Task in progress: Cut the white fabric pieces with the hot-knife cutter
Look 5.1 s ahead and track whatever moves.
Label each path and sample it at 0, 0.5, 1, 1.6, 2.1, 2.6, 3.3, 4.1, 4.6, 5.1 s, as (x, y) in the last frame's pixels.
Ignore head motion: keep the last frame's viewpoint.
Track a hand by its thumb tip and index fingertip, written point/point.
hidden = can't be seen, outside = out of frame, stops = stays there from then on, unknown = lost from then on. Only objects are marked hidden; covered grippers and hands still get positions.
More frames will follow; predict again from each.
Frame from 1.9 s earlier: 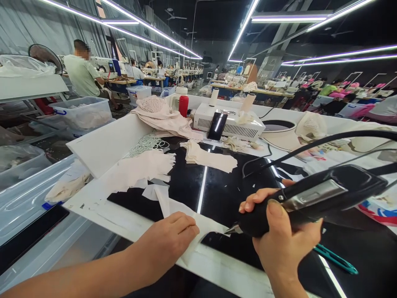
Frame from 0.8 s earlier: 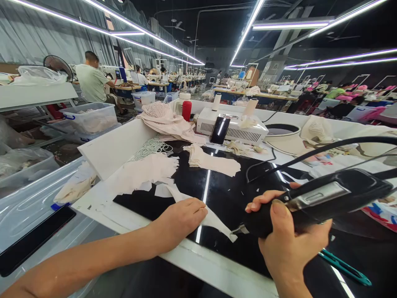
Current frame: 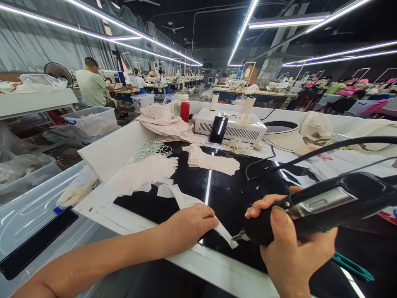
black hot-knife cutter: (313, 209) (308, 202) (284, 185) (274, 175) (265, 171) (269, 176) (295, 181) (318, 210) (317, 212) (314, 215)
left hand: (201, 223)/(215, 228) (224, 262)/(220, 231) (225, 262)/(222, 234) (224, 266)/(225, 232) (225, 264)/(224, 230) (225, 265)/(225, 230) (188, 214)/(198, 216) (218, 237)/(216, 245) (220, 237)/(224, 240) (220, 238)/(223, 238)
right hand: (265, 200)/(292, 192) (265, 192)/(292, 183) (249, 179)/(273, 173) (244, 173)/(266, 166) (237, 170)/(257, 165) (240, 172)/(262, 165) (259, 177)/(280, 169) (275, 203)/(294, 191) stops

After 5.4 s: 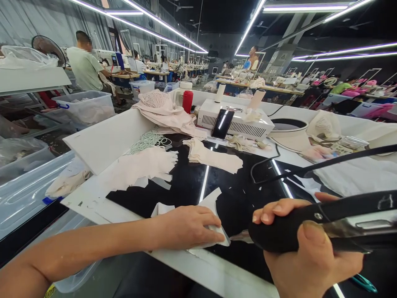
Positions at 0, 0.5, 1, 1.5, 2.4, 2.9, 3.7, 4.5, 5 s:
black hot-knife cutter: (335, 225) (314, 211) (309, 203) (313, 212) (301, 201) (301, 203) (290, 197) (273, 183) (275, 183)
white fabric piece: (200, 215) (200, 214) (200, 214) (201, 214) (201, 235) (202, 235) (202, 237) (199, 235) (196, 232)
left hand: (215, 238)/(221, 240) (216, 240)/(223, 240) (214, 238)/(223, 240) (214, 239)/(224, 241) (212, 234)/(213, 223) (206, 230)/(209, 225) (205, 236)/(211, 230) (207, 233)/(211, 221) (199, 225)/(204, 217)
right hand: (290, 210)/(315, 196) (272, 199)/(295, 189) (271, 193)/(294, 182) (272, 200)/(297, 189) (264, 191)/(287, 182) (264, 194)/(286, 184) (258, 188)/(281, 176) (243, 176)/(265, 168) (242, 177)/(265, 169)

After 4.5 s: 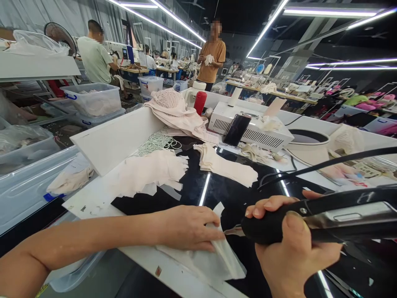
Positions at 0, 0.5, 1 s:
black hot-knife cutter: (321, 218) (325, 219) (317, 208)
left hand: (219, 254)/(222, 238) (209, 242)/(214, 232) (210, 244)/(217, 233)
right hand: (279, 203)/(304, 194) (278, 204)/(304, 196) (276, 196)/(301, 186)

